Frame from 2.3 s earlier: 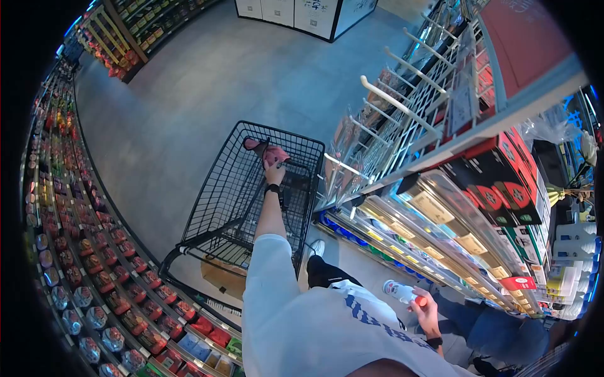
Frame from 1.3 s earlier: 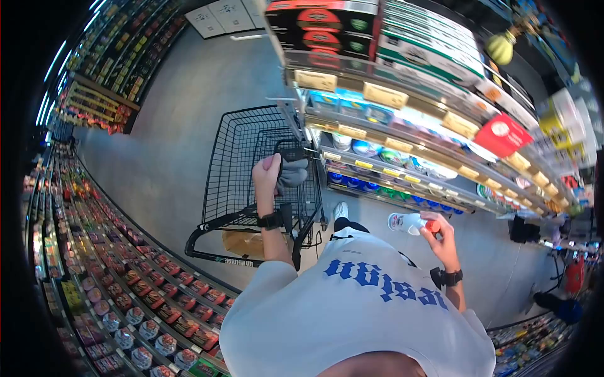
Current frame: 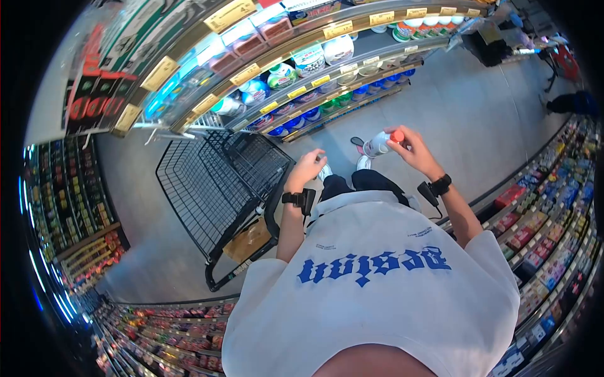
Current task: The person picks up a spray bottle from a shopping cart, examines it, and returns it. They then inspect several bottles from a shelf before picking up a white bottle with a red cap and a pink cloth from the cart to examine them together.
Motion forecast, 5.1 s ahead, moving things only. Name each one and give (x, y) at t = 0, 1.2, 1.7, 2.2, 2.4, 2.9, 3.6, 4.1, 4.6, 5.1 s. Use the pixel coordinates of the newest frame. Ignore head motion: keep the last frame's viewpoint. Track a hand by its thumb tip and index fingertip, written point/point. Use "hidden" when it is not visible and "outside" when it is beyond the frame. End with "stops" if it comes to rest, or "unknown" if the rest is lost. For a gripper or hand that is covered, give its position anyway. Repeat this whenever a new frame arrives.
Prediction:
white bottle with red cap: (380, 143) (451, 201) (438, 206) (450, 199) (463, 196) (390, 184) (310, 248) (319, 233) (289, 202) (272, 212)
pink and gray cloth with black trim: (360, 145) (360, 145) (363, 148) (386, 149) (386, 151) (284, 190) (289, 228) (329, 222) (321, 198) (294, 198)
left hand: (325, 158)/(321, 153) (379, 160)/(379, 158) (369, 154)/(367, 152) (375, 148)/(377, 145) (377, 145)/(383, 145) (276, 194)/(267, 188) (290, 236)/(294, 229) (329, 245)/(315, 195) (301, 215)/(299, 190) (287, 217)/(262, 197)
right hand: (390, 144)/(389, 135) (455, 210)/(458, 206) (443, 212)/(446, 210) (456, 209)/(459, 204) (467, 204)/(471, 196) (406, 189)/(405, 175) (317, 235)/(315, 217) (322, 226)/(318, 208) (318, 213)/(305, 179) (307, 209)/(290, 188)

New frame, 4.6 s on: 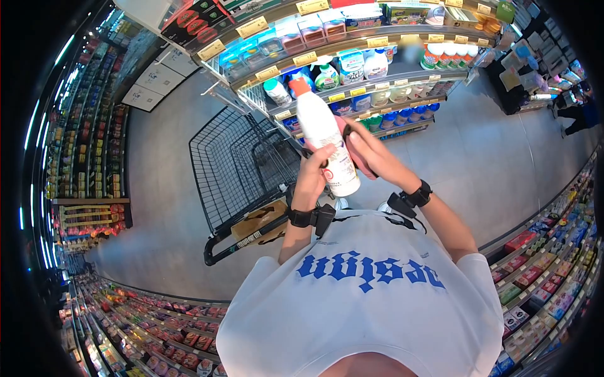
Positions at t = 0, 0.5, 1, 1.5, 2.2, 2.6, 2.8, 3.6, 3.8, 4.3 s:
white bottle with red cap: (325, 139) (312, 133) (280, 149) (307, 145) (305, 147) (295, 155) (297, 155) (324, 135) (338, 137) (381, 135)
pink and gray cloth with black trim: (351, 147) (328, 143) (313, 136) (339, 139) (327, 136) (306, 131) (306, 130) (353, 139) (362, 145) (397, 145)
left hand: (333, 150)/(334, 135) (324, 136)/(306, 122) (267, 137)/(270, 142) (286, 127)/(298, 122) (287, 134)/(300, 126) (259, 142)/(285, 124) (261, 142)/(286, 126) (324, 133)/(316, 116) (331, 131)/(329, 115) (390, 130)/(369, 110)
right hand: (351, 136)/(343, 118) (340, 143)/(327, 131) (421, 108)/(396, 95) (422, 113)/(402, 104) (338, 139)/(329, 135) (323, 147)/(313, 141) (323, 148)/(313, 143) (335, 173)/(347, 125) (345, 176)/(351, 131) (411, 159)/(402, 132)

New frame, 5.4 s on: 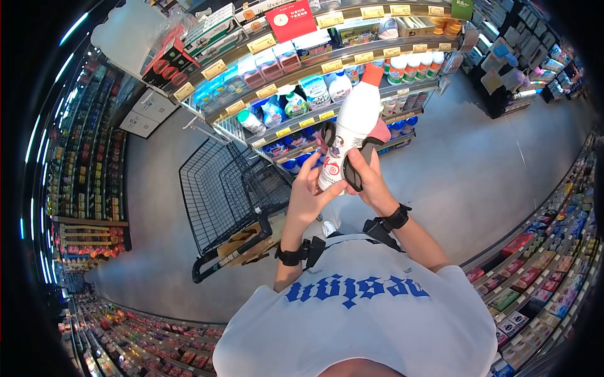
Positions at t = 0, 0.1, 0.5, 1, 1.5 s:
white bottle with red cap: (351, 129) (349, 127) (318, 141) (300, 139) (273, 175)
pink and gray cloth with black trim: (364, 148) (362, 146) (337, 135) (303, 161) (318, 132)
left hand: (343, 186)/(316, 150) (338, 185)/(315, 152) (270, 161)/(292, 160) (257, 165)/(280, 164) (248, 175)/(278, 193)
right hand: (349, 156)/(340, 146) (349, 152)/(337, 143) (329, 125)/(326, 105) (279, 168)/(279, 145) (308, 116)/(305, 110)

